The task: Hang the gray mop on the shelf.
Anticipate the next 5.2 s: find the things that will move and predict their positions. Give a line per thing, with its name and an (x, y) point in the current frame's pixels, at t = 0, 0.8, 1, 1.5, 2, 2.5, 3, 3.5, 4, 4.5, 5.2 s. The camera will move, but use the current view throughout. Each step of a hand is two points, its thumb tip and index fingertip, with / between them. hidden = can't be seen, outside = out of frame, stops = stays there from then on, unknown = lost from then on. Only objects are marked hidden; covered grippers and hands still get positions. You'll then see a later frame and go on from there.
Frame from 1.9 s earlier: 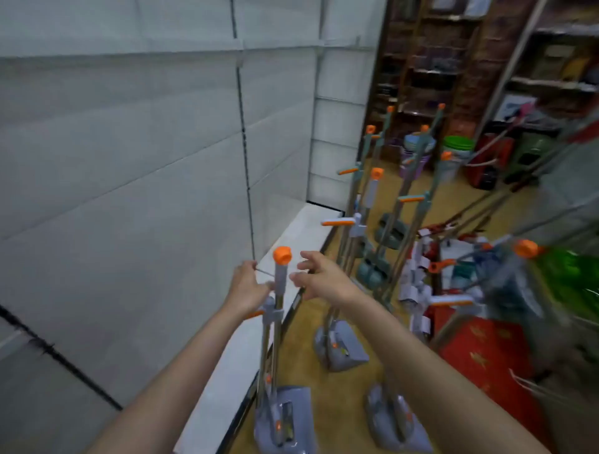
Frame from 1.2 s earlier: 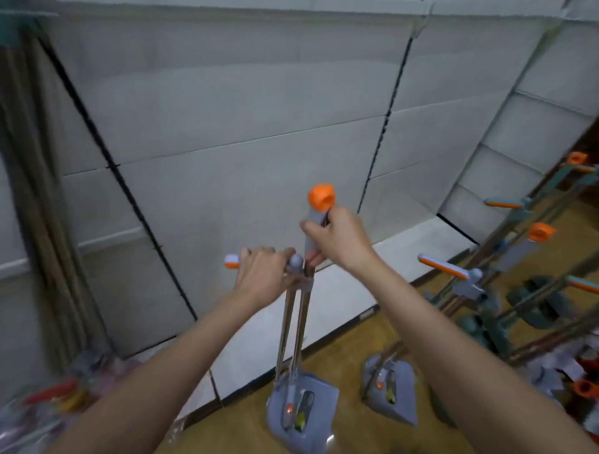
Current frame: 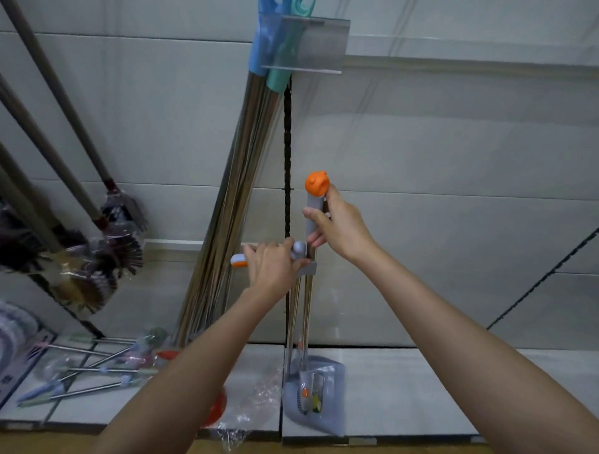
gray broom and dustpan set with orange cap: (300, 304) (307, 293) (310, 291) (313, 289) (307, 279) stops
gray broom and dustpan set with orange cap: outside outside outside outside outside outside outside outside (441, 345) (412, 304) (398, 292)
left hand: (309, 255)/(290, 251) (314, 241)/(301, 239) (307, 247)/(304, 238) (316, 237)/(311, 227) outside unknown
right hand: (305, 207)/(311, 194) (330, 197)/(326, 194) (332, 201)/(331, 194) (360, 229)/(359, 203) outside unknown

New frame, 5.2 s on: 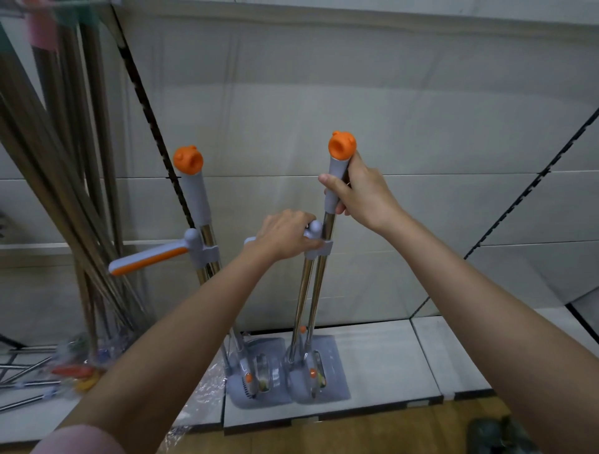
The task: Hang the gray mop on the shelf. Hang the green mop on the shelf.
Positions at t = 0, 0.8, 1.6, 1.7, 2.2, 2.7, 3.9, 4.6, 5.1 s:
gray broom and dustpan set with orange cap: (312, 286) (309, 286) (300, 282) stops
gray broom and dustpan set with orange cap: outside outside outside outside outside outside (401, 300) (395, 281) (405, 273)
left hand: (327, 238)/(307, 235) (303, 236)/(300, 231) (353, 258)/(350, 245) (383, 282)/(383, 269) outside outside (434, 250)/(426, 239) (444, 220)/(428, 200) outside
right hand: (319, 174)/(334, 165) (328, 182)/(342, 175) (347, 209)/(366, 189) (375, 231)/(390, 213) outside outside (486, 209)/(494, 204) (453, 195)/(461, 181) outside

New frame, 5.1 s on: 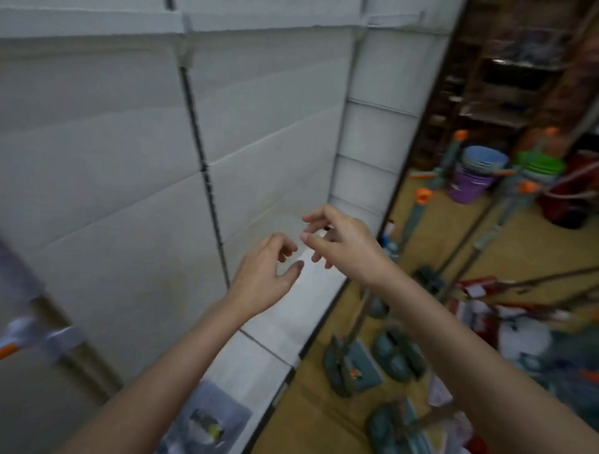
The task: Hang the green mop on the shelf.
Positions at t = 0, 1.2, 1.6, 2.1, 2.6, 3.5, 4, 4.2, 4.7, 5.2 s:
green broom and dustpan set with orange cap: (370, 300) (369, 264) (292, 266) (224, 292) (208, 289) (180, 285) stops
green broom and dustpan set with orange cap: (445, 412) (445, 412) (445, 412) (445, 412) (445, 412) (445, 412) (445, 412) (461, 416) (460, 380) (395, 281)
left hand: (301, 259)/(294, 249) (368, 230)/(348, 226) (277, 222)/(254, 226) (197, 251)/(174, 255) (171, 247)/(151, 248) (293, 212)/(291, 207) (556, 308)/(531, 297) (577, 393)/(550, 361) (550, 358)/(536, 337) (474, 220)/(458, 211)
right hand: (303, 233)/(303, 219) (385, 183)/(390, 185) (285, 161)/(289, 166) (205, 196)/(210, 197) (178, 195)/(187, 197) (301, 197)/(296, 193) (564, 248)/(559, 255) outside (594, 286)/outside (483, 170)/(482, 166)

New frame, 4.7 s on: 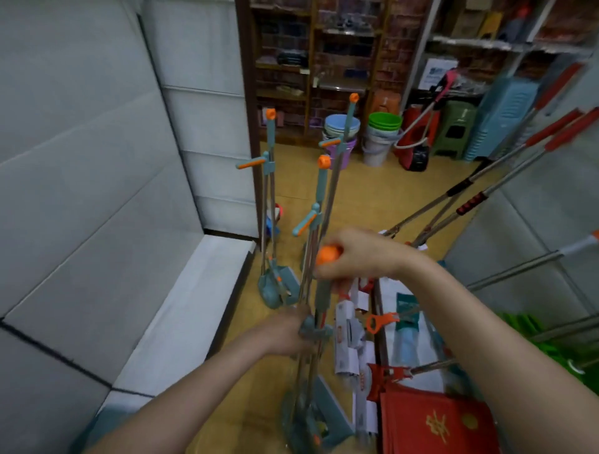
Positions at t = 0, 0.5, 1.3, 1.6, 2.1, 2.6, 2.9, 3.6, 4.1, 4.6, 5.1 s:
green broom and dustpan set with orange cap: (311, 360) (190, 298) outside outside outside hidden hidden hidden outside stops
green broom and dustpan set with orange cap: (310, 248) (310, 248) (310, 248) (310, 248) (310, 248) (310, 248) (310, 248) (296, 244) (224, 215) (120, 218) (79, 239)
left hand: (320, 346)/(315, 323) (187, 237)/(164, 232) outside outside outside (102, 196)/(93, 195) (274, 198)/(271, 187) (293, 216)/(294, 205) (206, 163)/(193, 164) (85, 168)/(73, 176) (23, 185)/(9, 194)
right hand: (310, 274)/(320, 270) (146, 181)/(156, 172) outside outside outside (71, 173)/(72, 177) (258, 146)/(262, 149) (305, 172)/(301, 166) (197, 119)/(193, 103) (59, 114)/(61, 102) outside/(2, 130)

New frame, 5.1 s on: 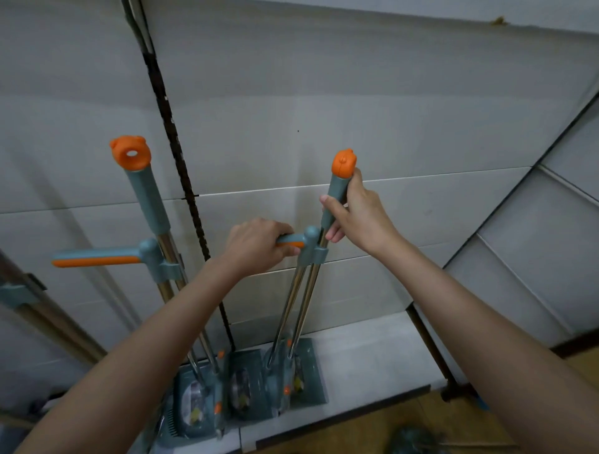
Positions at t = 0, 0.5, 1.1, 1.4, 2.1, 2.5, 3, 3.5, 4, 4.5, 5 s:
green broom and dustpan set with orange cap: (301, 295) (311, 287) stops
green broom and dustpan set with orange cap: (542, 440) (542, 440) (542, 440) (541, 448) (531, 381) (448, 308) (385, 282) (381, 271) (378, 261) stops
left hand: (301, 243)/(288, 238) (319, 242)/(311, 222) (533, 330)/(520, 315) outside outside (512, 259)/(496, 243) (411, 235)/(401, 225) (408, 227)/(399, 209) (561, 282)/(560, 275) outside outside
right hand: (322, 194)/(336, 186) (347, 211)/(355, 184) (577, 306)/(556, 301) outside outside (574, 201)/(563, 207) (449, 188)/(452, 185) (428, 181)/(435, 173) (588, 263)/(579, 259) outside outside

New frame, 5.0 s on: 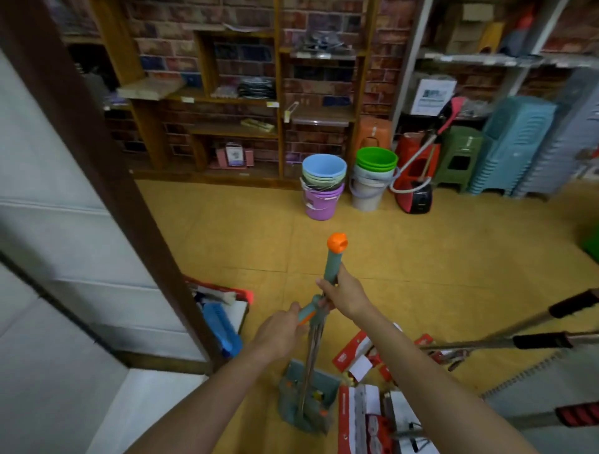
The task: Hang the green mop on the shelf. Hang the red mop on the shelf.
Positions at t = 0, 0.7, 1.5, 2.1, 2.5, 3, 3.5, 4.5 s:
green broom and dustpan set with orange cap: (314, 342) (3, 406) outside outside hidden hidden hidden hidden
left hand: (307, 323)/(298, 311) outside outside outside (161, 307)/(167, 303) outside outside unknown
right hand: (315, 280)/(324, 276) outside outside outside (196, 301)/(184, 298) outside outside unknown

